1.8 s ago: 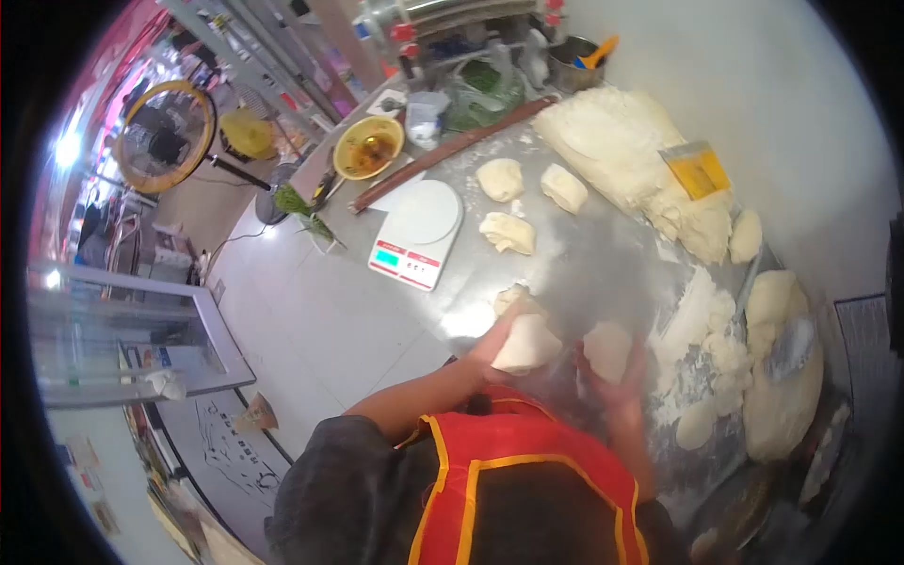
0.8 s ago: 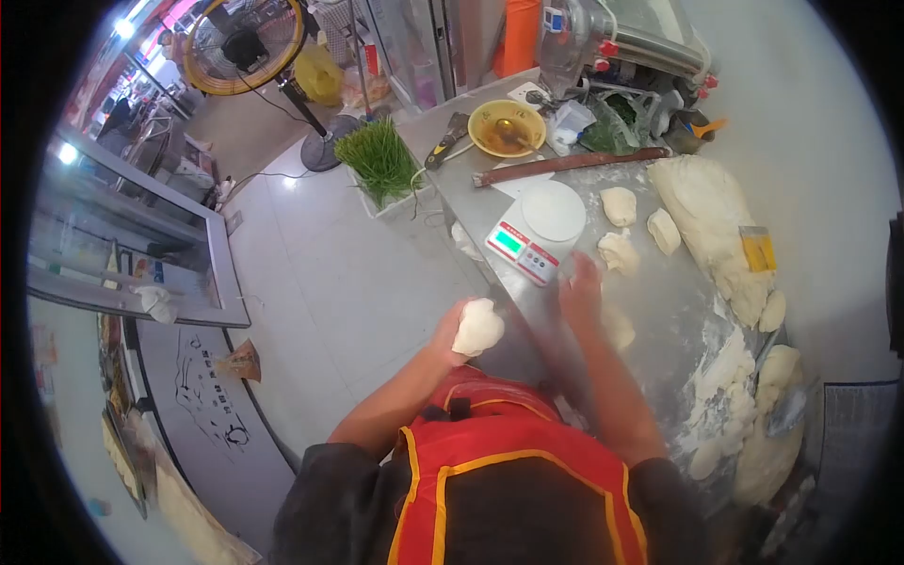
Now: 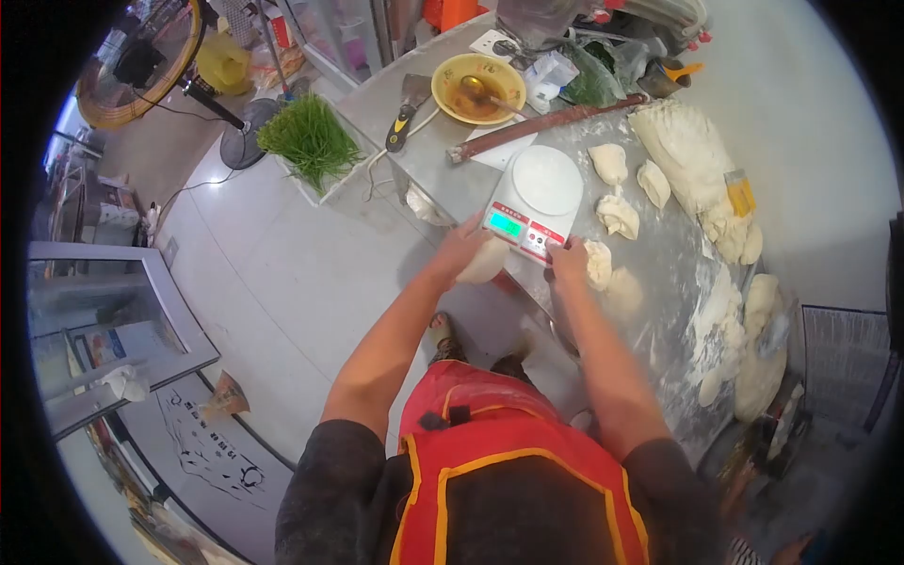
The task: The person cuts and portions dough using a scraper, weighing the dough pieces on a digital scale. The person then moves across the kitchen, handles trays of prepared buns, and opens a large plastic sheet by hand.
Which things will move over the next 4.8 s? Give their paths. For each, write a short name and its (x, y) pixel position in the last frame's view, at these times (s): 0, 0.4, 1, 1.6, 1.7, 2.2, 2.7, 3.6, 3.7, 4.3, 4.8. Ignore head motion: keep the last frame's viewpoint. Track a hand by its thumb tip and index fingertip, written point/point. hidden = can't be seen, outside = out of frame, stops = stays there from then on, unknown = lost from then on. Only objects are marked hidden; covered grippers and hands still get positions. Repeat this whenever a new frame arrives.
white digital kitchen scale: (534, 202) (480, 284) (491, 277) (489, 220) (486, 220) stops
round lump of dough: (483, 260) (431, 376) (448, 454) (433, 438) (429, 440) (433, 408) (387, 409) (383, 433) (386, 431) (310, 483) (258, 558)
oval lump of dough: (624, 291) (624, 291) (624, 291) hidden hidden hidden hidden (612, 291) (615, 277) (366, 346) (198, 502)
left hand: (488, 234)/(485, 217) (426, 351)/(440, 332) (424, 441)/(440, 433) (407, 433)/(420, 425) (400, 439)/(414, 428) (400, 409)/(417, 397) (384, 431)/(375, 396) (367, 426)/(375, 423) (371, 420)/(380, 417) (285, 496)/(286, 486) outside/(245, 564)
right hand: (547, 240)/(557, 237) (522, 313)/(514, 304) (499, 301)/(494, 298) (479, 230)/(474, 227) (483, 228)/(477, 226) (444, 297)/(438, 300) (385, 452)/(361, 437) (612, 309)/(631, 275) (618, 288)/(636, 266) (349, 342)/(332, 353) (182, 513)/(190, 516)

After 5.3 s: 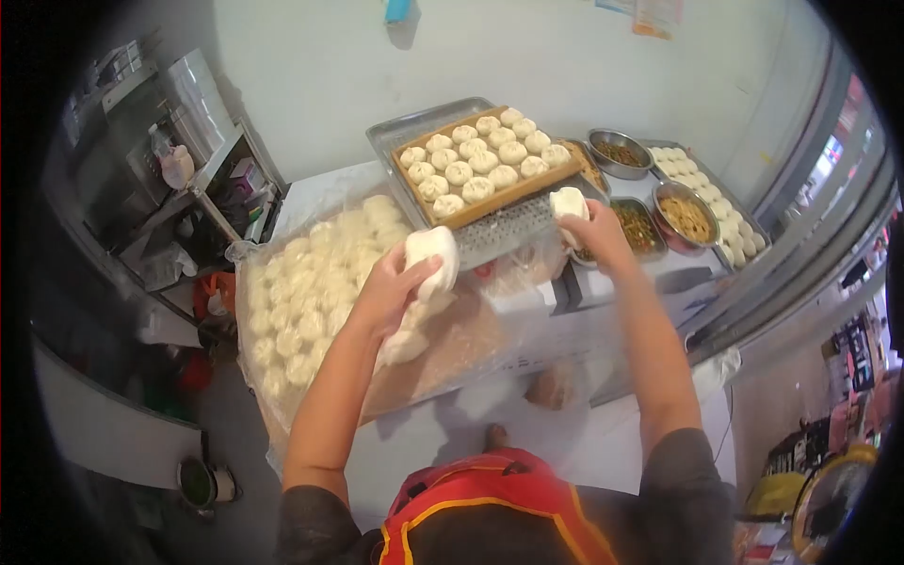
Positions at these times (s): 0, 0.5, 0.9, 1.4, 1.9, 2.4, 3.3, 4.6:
round lump of dough: (431, 260) (495, 231) (485, 235) (485, 235) (485, 235) (485, 235) hidden hidden
left hand: (439, 260)/(432, 242) (505, 230)/(499, 214) (483, 196)/(480, 181) (490, 192)/(484, 179) (479, 204)/(474, 181) (374, 406)/(357, 391) outside (181, 551)/(182, 553)
right hand: (560, 220)/(568, 208) (561, 199)/(573, 184) (649, 361)/(659, 345) (631, 447)/(642, 438) (576, 391)/(577, 376) (416, 371)/(411, 356) (309, 542)/(298, 537) (152, 497)/(151, 496)

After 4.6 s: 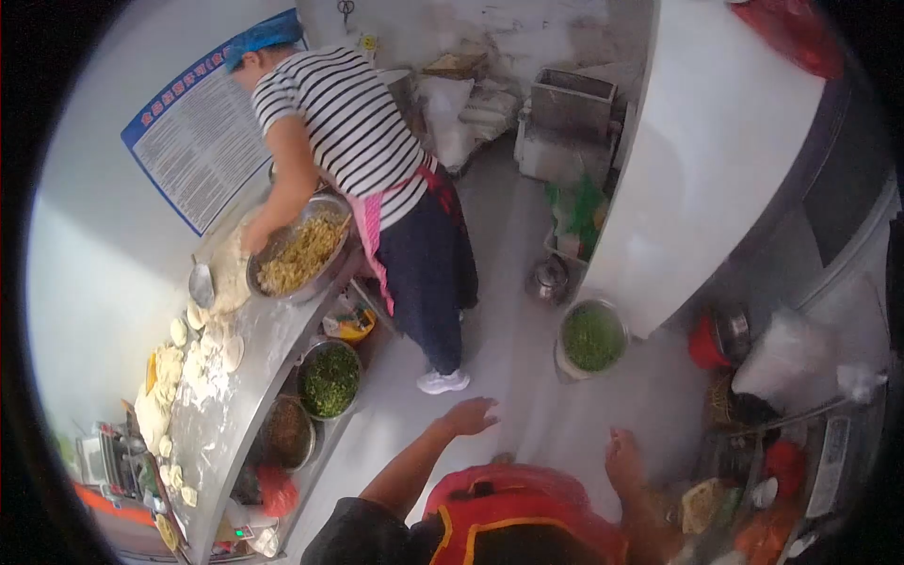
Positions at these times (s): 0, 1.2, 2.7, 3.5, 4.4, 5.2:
wooden board with dumplings: (455, 65) (455, 65) (449, 59) (460, 47) (504, 58) (494, 58)
left hand: (498, 421)/(495, 402) (511, 158)/(512, 158) (450, 73)/(452, 78) (465, 56)/(464, 61) (449, 54)/(449, 57) (434, 48)/(432, 46)
right hand: (611, 445)/(612, 433) (555, 185)/(555, 181) (472, 65)/(472, 69) (483, 52)/(482, 52) (518, 62)/(521, 63) (511, 63)/(513, 64)

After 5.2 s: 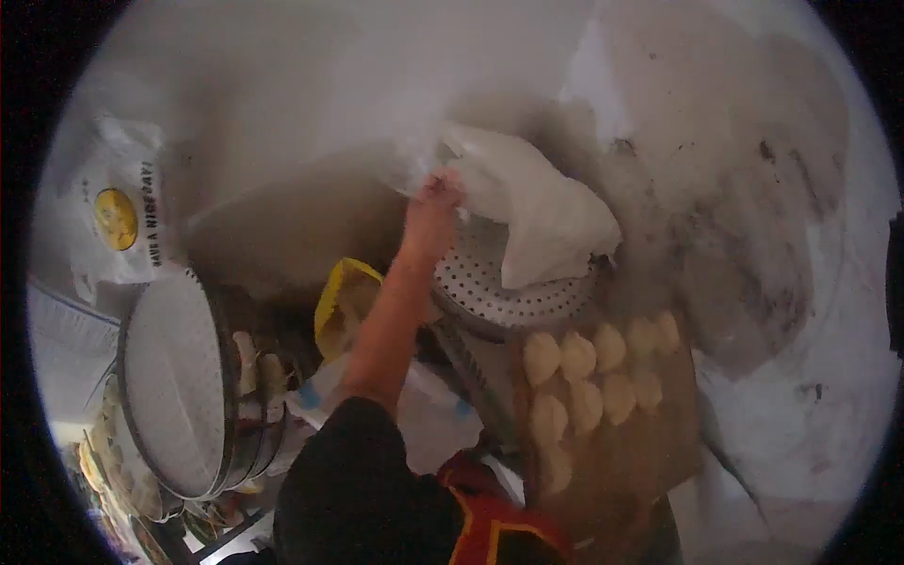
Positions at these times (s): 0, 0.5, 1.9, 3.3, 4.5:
wooden board with dumplings: (610, 417) (619, 506) outside hidden hidden
large translucent plastic sheet: (523, 198) (516, 186) outside hidden hidden
left hand: (457, 190)/(459, 175) (482, 14)/(491, 7) unknown
right hand: (619, 471)/(628, 459) (610, 466)/(620, 444) (446, 465)/(463, 420) unknown

